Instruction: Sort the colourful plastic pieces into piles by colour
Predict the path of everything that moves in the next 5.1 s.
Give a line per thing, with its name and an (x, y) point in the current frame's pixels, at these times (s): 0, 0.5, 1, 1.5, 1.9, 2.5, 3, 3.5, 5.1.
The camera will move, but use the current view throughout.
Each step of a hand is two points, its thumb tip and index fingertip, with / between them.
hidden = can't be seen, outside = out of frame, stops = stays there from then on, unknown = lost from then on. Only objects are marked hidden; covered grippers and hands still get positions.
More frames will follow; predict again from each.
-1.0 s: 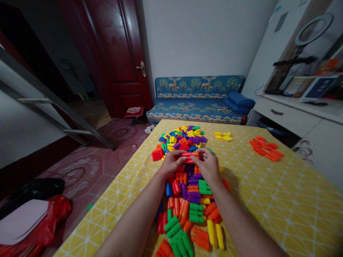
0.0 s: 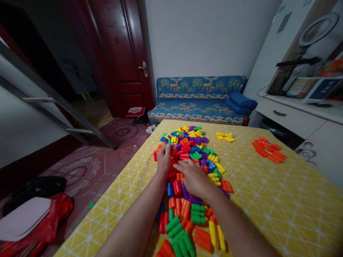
orange plastic piece: hidden hidden hidden (195, 165) (196, 152) (196, 169) (193, 168) (186, 178) hidden
left hand: (169, 144)/(174, 146) (172, 145)/(176, 146) (188, 159)/(186, 148) (182, 156)/(185, 152) (181, 150)/(183, 152) (178, 147)/(182, 152) stops
right hand: (184, 177)/(173, 167) (183, 177)/(174, 172) (196, 161)/(192, 160) (196, 168)/(192, 158) (196, 155)/(198, 152) (186, 173)/(184, 164) (188, 171)/(187, 169) (187, 182)/(180, 178) unknown

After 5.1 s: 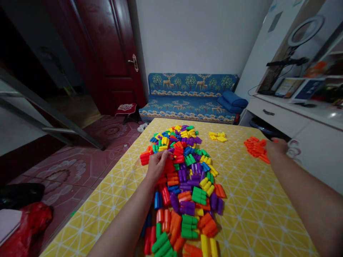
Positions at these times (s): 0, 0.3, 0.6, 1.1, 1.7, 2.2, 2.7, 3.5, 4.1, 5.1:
left hand: (168, 150)/(172, 156) (168, 150)/(172, 156) (167, 151)/(172, 156) (166, 150)/(171, 155) (166, 149)/(171, 154) (152, 153)/(151, 146) (157, 157)/(154, 151) (190, 166)/(188, 160) (165, 145)/(170, 147) (170, 157)/(173, 152)

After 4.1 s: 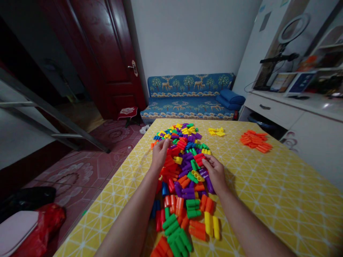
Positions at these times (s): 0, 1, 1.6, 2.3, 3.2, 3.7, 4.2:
red plastic piece: (199, 159) (197, 160) (191, 165) (198, 157) (191, 167) stops
left hand: (168, 140)/(173, 142) (173, 151)/(176, 147) (187, 157)/(191, 158) (183, 160)/(184, 153) (173, 145)/(177, 146) (175, 148)/(178, 147) (177, 150)/(179, 150)
right hand: (202, 159)/(202, 156) (196, 162)/(198, 156) (192, 167)/(190, 164) (198, 161)/(200, 157) (190, 168)/(187, 155) (201, 148)/(204, 146) (193, 144)/(192, 146)

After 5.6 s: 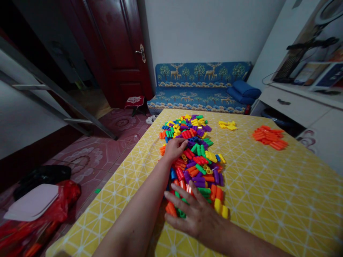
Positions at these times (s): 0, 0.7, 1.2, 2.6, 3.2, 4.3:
orange plastic piece: hidden (199, 165) (199, 165) (199, 165) (199, 165) (196, 156)
left hand: (187, 141)/(188, 144) (164, 127)/(165, 124) (186, 135)/(183, 130) (176, 150)/(186, 142) (184, 139)/(183, 136) (179, 136)/(182, 135)
right hand: (176, 225)/(167, 217) (217, 136)/(215, 136) (214, 144)/(210, 139) (217, 145)/(211, 140) (216, 146)/(211, 140) (196, 155)/(193, 153)

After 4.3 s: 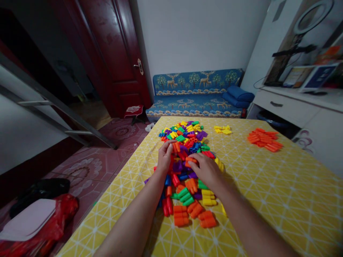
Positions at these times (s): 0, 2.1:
orange plastic piece: (191, 162) (256, 136)
left hand: (173, 144)/(176, 142) (182, 146)/(185, 150)
right hand: (191, 161)/(188, 160) (258, 135)/(259, 129)

